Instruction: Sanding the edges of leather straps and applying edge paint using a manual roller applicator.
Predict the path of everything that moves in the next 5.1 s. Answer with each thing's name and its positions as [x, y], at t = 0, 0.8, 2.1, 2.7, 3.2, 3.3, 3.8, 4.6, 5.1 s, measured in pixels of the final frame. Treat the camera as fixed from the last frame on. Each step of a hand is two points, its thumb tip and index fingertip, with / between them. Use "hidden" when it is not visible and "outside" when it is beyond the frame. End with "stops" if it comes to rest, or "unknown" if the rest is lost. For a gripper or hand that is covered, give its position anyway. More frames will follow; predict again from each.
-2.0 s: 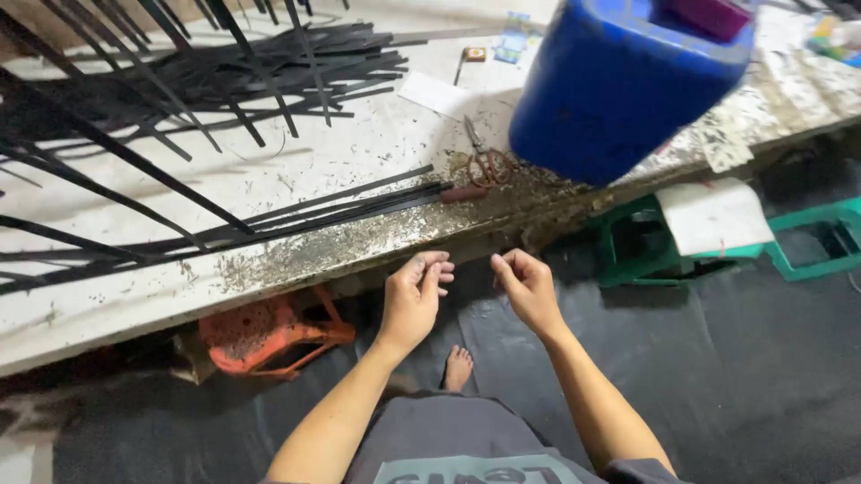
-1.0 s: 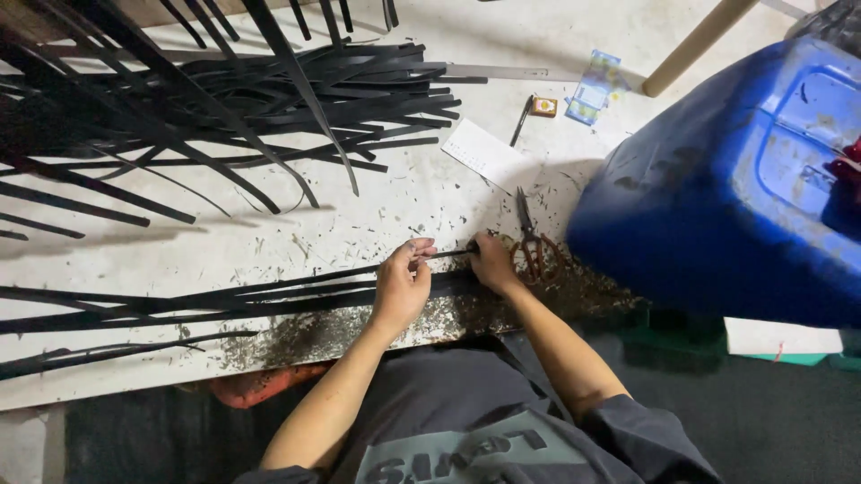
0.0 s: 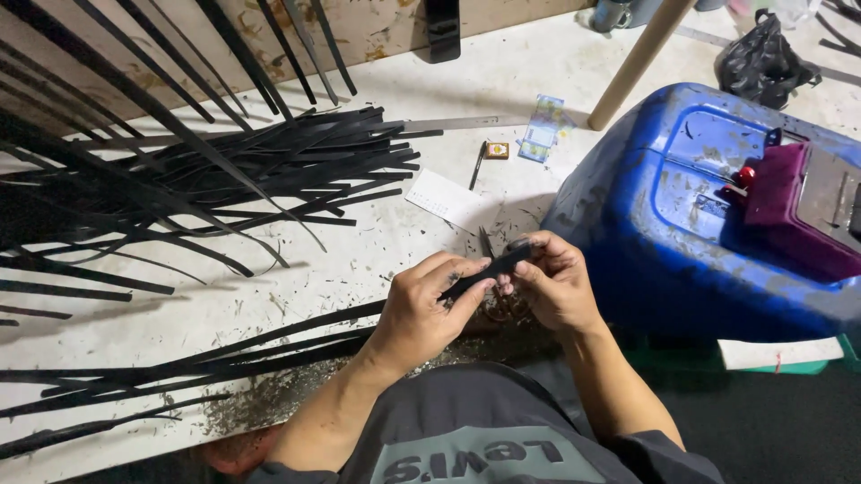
black leather strap: [303, 327] [336, 336] [346, 316] [357, 304] [362, 313] [361, 312] [366, 287] [544, 252] [548, 250]
left hand: [488, 281]/[492, 263] [528, 276]/[531, 263] [536, 278]/[543, 263] [527, 291]/[539, 273] [521, 290]/[528, 269] [516, 292]/[523, 271] [512, 286]/[522, 276] [521, 187]/[513, 183] [513, 206]/[501, 207]
right hand: [513, 264]/[518, 248] [559, 258]/[562, 248] [592, 248]/[587, 239] [614, 259]/[618, 250] [637, 257]/[636, 249] [633, 257]/[636, 247] [624, 283]/[636, 273] [567, 277]/[563, 260] [579, 269]/[572, 257]

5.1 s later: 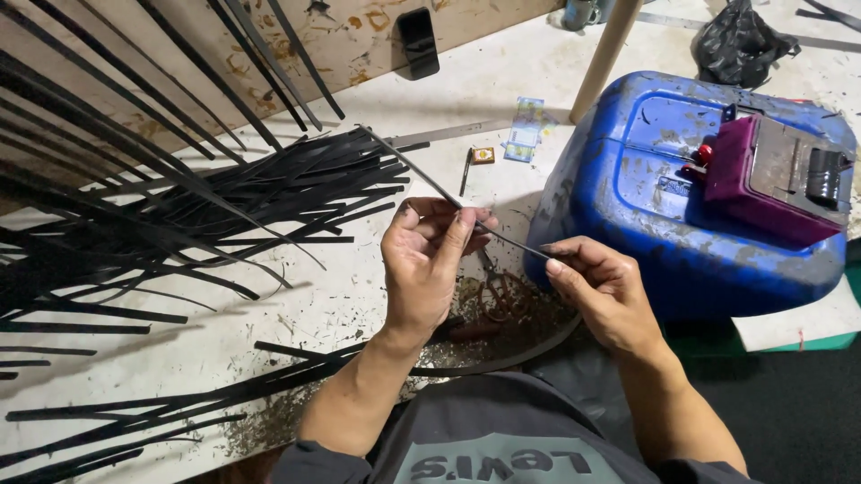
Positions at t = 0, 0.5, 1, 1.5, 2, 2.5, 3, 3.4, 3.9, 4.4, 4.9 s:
black leather strap: [525, 249] [570, 268] [611, 278] [624, 297] [626, 296] [606, 291] [611, 289] [613, 289] [615, 289] [616, 287] [609, 296]
left hand: [468, 211]/[460, 213] [527, 257]/[534, 258] [541, 253]/[553, 254] [585, 298]/[600, 266] [541, 270]/[572, 263] [592, 294]/[604, 280] [571, 283]/[583, 269] [580, 285]/[588, 274] [551, 279]/[563, 262] [527, 261]/[543, 246] [581, 292]/[586, 279]
right hand: [550, 264]/[543, 254] [590, 285]/[589, 269] [640, 292]/[636, 287] [652, 320]/[657, 299] [663, 328]/[679, 315] [616, 301]/[624, 299] [633, 308]/[645, 301] [629, 307]/[644, 302] [646, 312]/[654, 299] [663, 312]/[671, 300] [623, 311]/[631, 299]

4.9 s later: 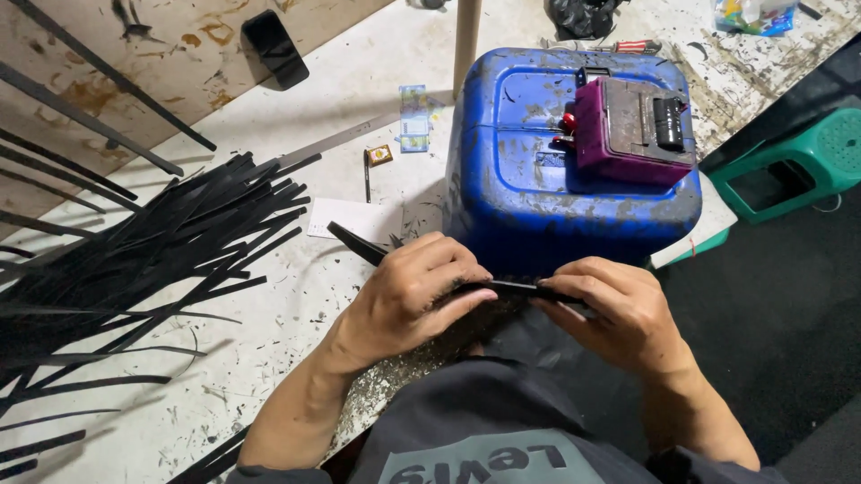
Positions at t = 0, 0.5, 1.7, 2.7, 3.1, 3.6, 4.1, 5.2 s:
black leather strap: [518, 288] [418, 277] [270, 207] [303, 241] [310, 235] [334, 267] [344, 269] [356, 274]
folded reddish-brown sandpaper: [416, 335] [416, 335] [409, 336] [326, 328] [334, 338] [350, 255] [356, 251] [377, 262]
left hand: [491, 293]/[492, 279] [391, 268]/[380, 276] [279, 274]/[299, 258] [300, 284]/[326, 293] [304, 288]/[331, 287] [315, 277]/[330, 284] [322, 293]/[332, 294] [335, 280]/[348, 281]
right hand: [535, 297]/[538, 285] [473, 302]/[464, 288] [417, 327]/[415, 314] [350, 334]/[342, 315] [356, 336]/[349, 332] [346, 268]/[335, 247] [372, 254]/[360, 248] [354, 301]/[357, 225]

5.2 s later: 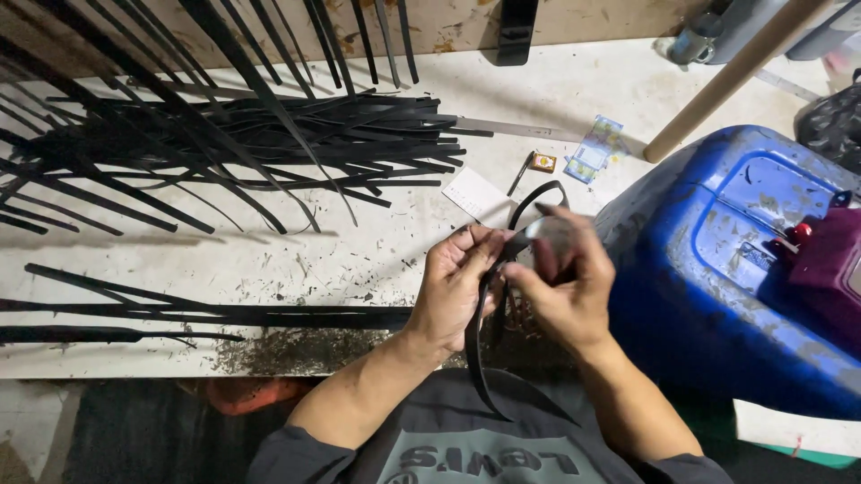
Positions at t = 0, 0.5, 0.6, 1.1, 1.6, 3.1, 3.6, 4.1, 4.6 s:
black leather strap: [518, 242] [538, 219] [539, 217] [534, 225] [555, 199] [517, 222] [549, 193] [543, 200] [541, 208]
folded reddish-brown sandpaper: [549, 242] [586, 192] [579, 194] [555, 210] [530, 237] [543, 212] [526, 222] [502, 240] [484, 270]
left hand: [496, 236]/[506, 243] [485, 255]/[501, 250] [488, 253]/[504, 249] [494, 253]/[509, 250] [491, 250]/[505, 243] [483, 241]/[501, 230] [484, 236]/[499, 231] [477, 238]/[490, 244] [481, 231]/[492, 239]
right hand: [503, 261]/[547, 203] [555, 196]/[573, 226] [558, 200]/[566, 230] [560, 218]/[547, 196] [525, 236]/[516, 236] [535, 218]/[524, 242] [518, 221]/[514, 226] [501, 248]/[487, 242] [479, 278]/[469, 257]

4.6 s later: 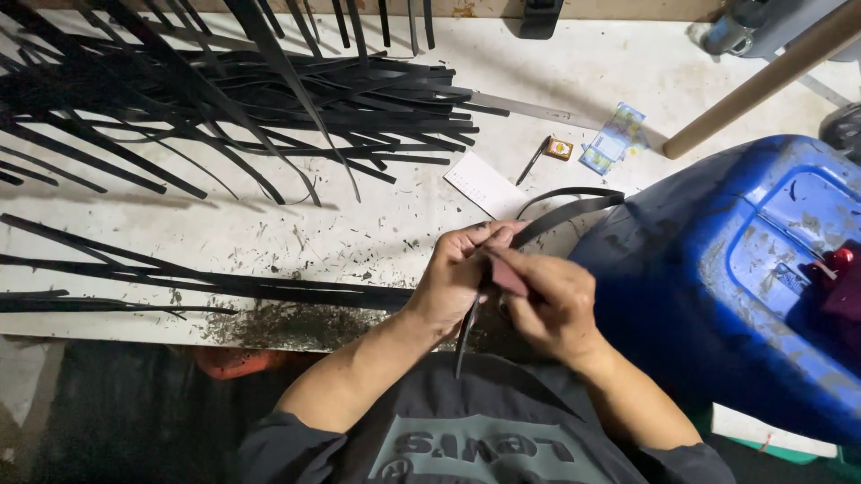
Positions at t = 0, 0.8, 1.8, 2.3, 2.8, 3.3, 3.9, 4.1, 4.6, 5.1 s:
black leather strap: [572, 210] [534, 232] [559, 221] [563, 220] [569, 227] [580, 230] [583, 233] [587, 240] [584, 231] [574, 223]
folded reddish-brown sandpaper: [506, 273] [576, 199] [530, 267] [529, 320] [527, 289] [555, 251] [538, 289] [518, 323] [504, 344] [507, 303]
left hand: [504, 227]/[516, 238] [507, 238]/[524, 233] [504, 241]/[523, 234] [508, 245]/[529, 236] [512, 248]/[532, 236] [511, 256]/[533, 245] [519, 253]/[540, 247] [528, 259]/[549, 253] [517, 251]/[538, 244] [497, 242]/[513, 225]
right hand: [500, 281]/[491, 257] [565, 203]/[550, 224] [529, 288]/[523, 271] [527, 337]/[522, 318] [530, 316]/[532, 298] [564, 270]/[563, 257] [549, 318]/[549, 299] [528, 349]/[522, 332] [519, 379]/[512, 354] [514, 332]/[507, 311]

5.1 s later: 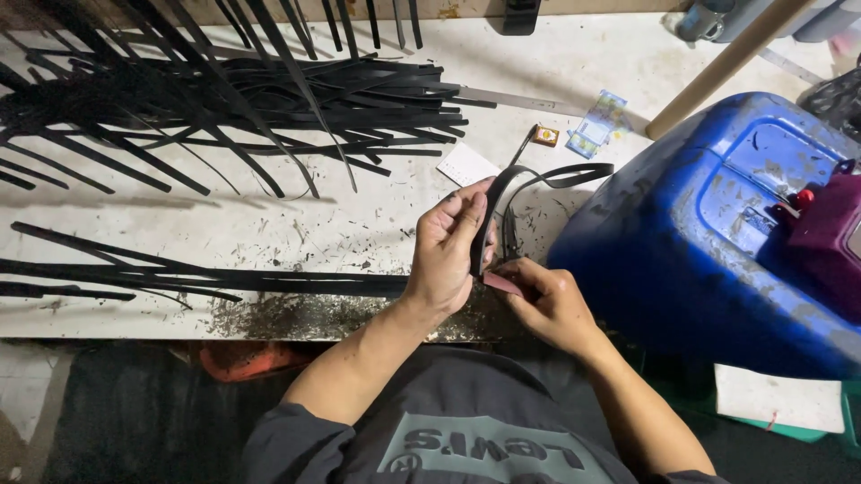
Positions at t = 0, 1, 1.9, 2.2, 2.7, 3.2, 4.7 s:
black leather strap: [552, 177] [497, 223] [708, 221] [849, 216] outside outside outside
folded reddish-brown sandpaper: [502, 284] hidden [460, 252] stops
left hand: [482, 200]/[496, 186] [472, 202]/[485, 164] [598, 170]/[598, 158] [732, 187]/[795, 141] outside outside outside
right hand: [505, 292]/[497, 274] [513, 246]/[516, 245] [833, 296]/[857, 306] outside outside outside outside

